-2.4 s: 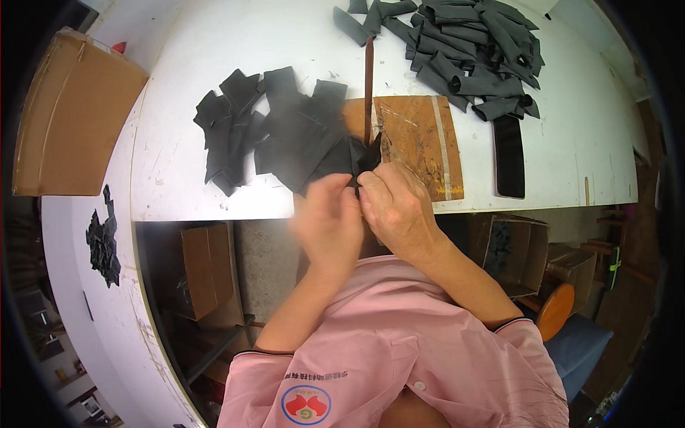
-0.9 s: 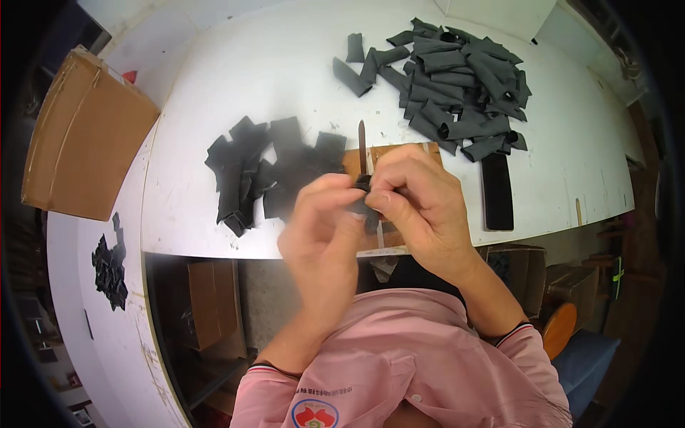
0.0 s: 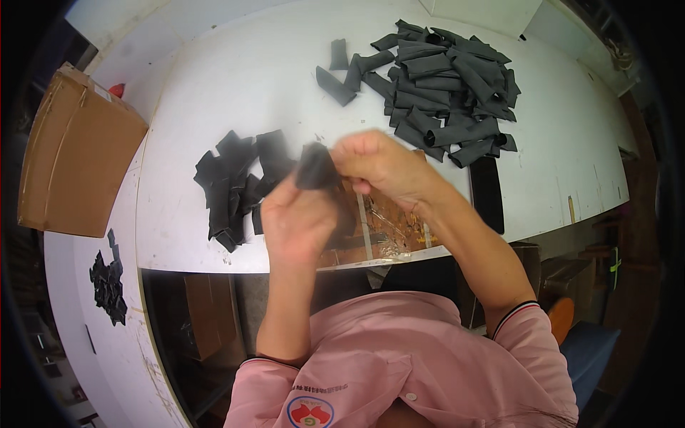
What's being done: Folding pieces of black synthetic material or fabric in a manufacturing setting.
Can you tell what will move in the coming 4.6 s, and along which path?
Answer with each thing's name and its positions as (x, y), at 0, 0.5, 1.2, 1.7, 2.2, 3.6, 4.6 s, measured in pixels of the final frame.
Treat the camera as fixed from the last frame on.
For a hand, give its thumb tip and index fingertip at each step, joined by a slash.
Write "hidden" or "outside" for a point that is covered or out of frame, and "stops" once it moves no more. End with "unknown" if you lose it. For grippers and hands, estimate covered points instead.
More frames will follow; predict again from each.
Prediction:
black fabric sleeve: (316, 167) (346, 178) (349, 172) (331, 182) (470, 35) (462, 54) (462, 54)
black fabric sleeve: hidden hidden hidden hidden hidden (370, 215) (369, 244)
left hand: (293, 166)/(307, 154) (327, 177)/(323, 162) (366, 173)/(361, 171) (279, 173)/(293, 164) (246, 144)/(229, 144) (355, 246)/(357, 239) (366, 247)/(364, 242)
right hand: (325, 156)/(338, 180) (356, 177)/(367, 170) (346, 205)/(354, 191) (341, 205)/(359, 189) (439, 62)/(403, 83) (368, 226)/(381, 224) (365, 260)/(373, 235)

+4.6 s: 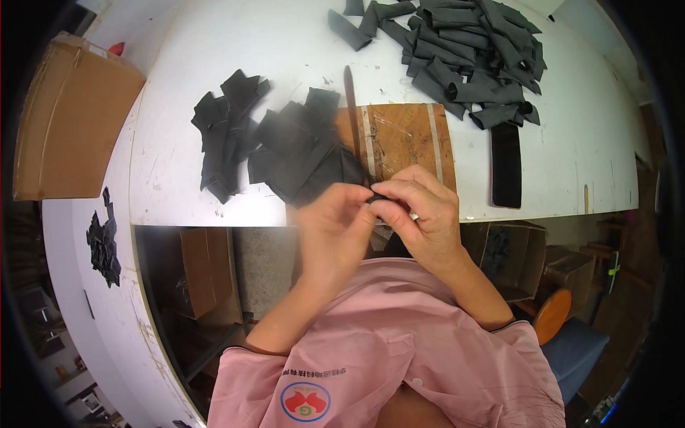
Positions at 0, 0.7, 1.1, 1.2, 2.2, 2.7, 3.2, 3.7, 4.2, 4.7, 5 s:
black fabric sleeve: (376, 199) (373, 195) (362, 181) (372, 186) (338, 107) (342, 125) (275, 107) (361, 107) (306, 110) (479, 2) (488, 23)
left hand: (372, 202)/(370, 196) (358, 204)/(355, 187) (340, 191)/(338, 175) (348, 197)/(343, 178) (298, 92)/(323, 59) (321, 122)/(338, 107) (282, 115)/(282, 113) (382, 123)/(377, 120) (274, 91)/(283, 78) (300, 130)/(290, 114) (300, 150)/(295, 143)
right hand: (371, 217)/(382, 189) (378, 194)/(378, 189) (367, 187)/(370, 199) (375, 180)/(374, 194) (357, 73)/(364, 109) (353, 103)/(352, 126) (339, 129)/(370, 111) (353, 148)/(366, 145) (348, 143)/(374, 136) (435, 1)/(405, 32) (390, 141)/(384, 167)

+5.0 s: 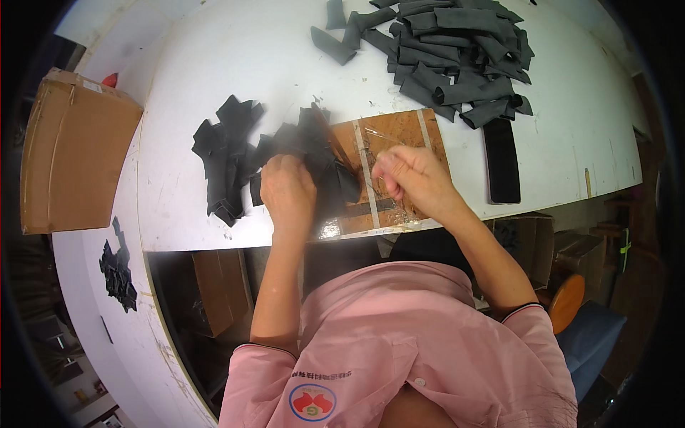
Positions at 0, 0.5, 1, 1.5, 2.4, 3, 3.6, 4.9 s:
black fabric sleeve: (300, 160) (350, 219) (357, 219) (359, 222) (360, 224) (349, 221) (354, 205) (341, 209)
left hand: (299, 169)/(294, 162) (354, 258)/(358, 249) (308, 215)/(333, 222) (322, 226)/(332, 227) (324, 238)/(331, 231) (344, 225)/(342, 219) (345, 214)/(343, 202) (343, 222)/(333, 199)
right hand: (381, 154)/(379, 179) (343, 201)/(361, 214) (383, 225)/(381, 214) (387, 231)/(384, 218) (380, 246)/(374, 234) (365, 226)/(356, 213) (372, 217)/(371, 223) (346, 215)/(356, 201)

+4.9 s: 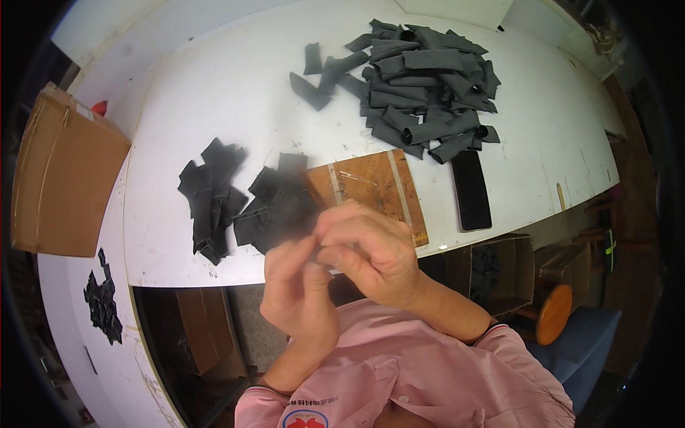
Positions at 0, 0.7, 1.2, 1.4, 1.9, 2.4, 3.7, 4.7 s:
black fabric sleeve: (317, 248) (323, 278) (306, 174) (322, 170) (292, 174) (317, 194) (300, 188) (325, 193)
left hand: (320, 260)/(310, 240) (297, 277)/(308, 244) (278, 174)/(298, 140) (282, 169)/(292, 133) (269, 169)/(283, 135) (285, 185)/(290, 158) (276, 184)/(273, 180) (308, 192)/(305, 181)
right hand: (322, 253)/(330, 241) (327, 245)/(337, 257) (316, 140)/(317, 170) (316, 135)/(317, 164) (299, 141)/(310, 169) (305, 161)/(314, 184) (302, 197)/(315, 171) (328, 209)/(344, 197)

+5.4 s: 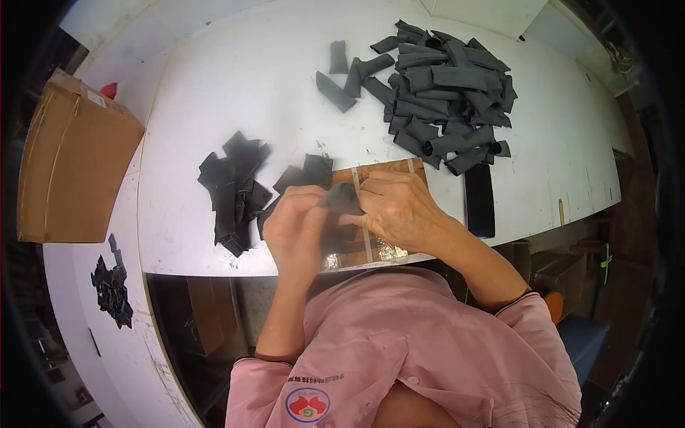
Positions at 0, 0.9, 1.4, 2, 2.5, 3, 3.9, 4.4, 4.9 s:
black fabric sleeve: (340, 199) (366, 202) (314, 210) (334, 212) (346, 214) hidden hidden hidden hidden
black fabric sleeve: hidden hidden hidden hidden hidden hidden (358, 243) (381, 249) (379, 256)
left hand: (330, 204)/(328, 204) (377, 210)/(372, 200) (275, 212)/(292, 202) (306, 204)/(309, 200) (336, 209)/(329, 199) (293, 172)/(283, 168) (322, 241)/(325, 234) (359, 261)/(352, 249) (370, 266)/(371, 265)
right hand: (350, 217)/(362, 205) (351, 220)/(361, 207) (352, 229)/(366, 210) (345, 229)/(367, 215) (342, 229)/(366, 219) (405, 126)/(394, 150) (350, 249)/(354, 250) (373, 251)/(383, 245) (391, 254)/(395, 256)

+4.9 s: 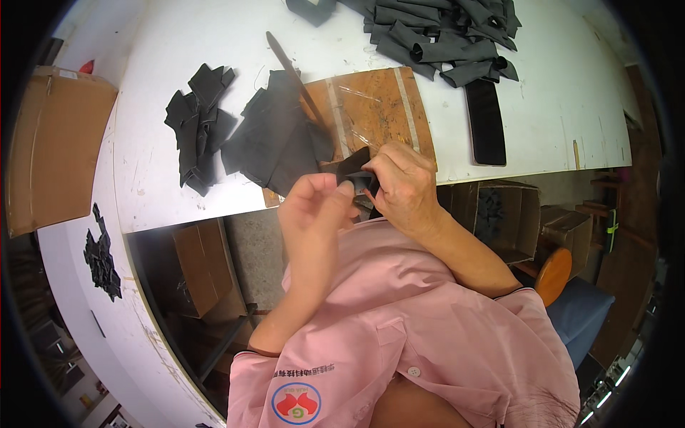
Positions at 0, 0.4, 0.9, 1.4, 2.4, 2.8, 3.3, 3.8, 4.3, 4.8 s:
black fabric sleeve: (356, 173) (345, 157) (337, 170) (334, 185) (328, 190) (328, 168) (246, 99) (264, 52) (299, 92) (284, 71)
left hand: (341, 184)/(345, 185) (334, 175)/(334, 176) (327, 180)/(319, 174) (329, 187)/(323, 162) (327, 204)/(311, 171) (310, 185)/(294, 164) (189, 76)/outside (232, 60)/(257, 29) (278, 106)/(283, 73) (255, 92)/(263, 87)
right hand: (375, 175)/(378, 175) (353, 218)/(366, 173) (356, 167)/(357, 160) (351, 178)/(345, 179) (334, 190)/(351, 181) (336, 175)/(353, 174) outside/(289, 58) (277, 28)/(289, 61) (291, 47)/(302, 78) (276, 43)/(296, 77)

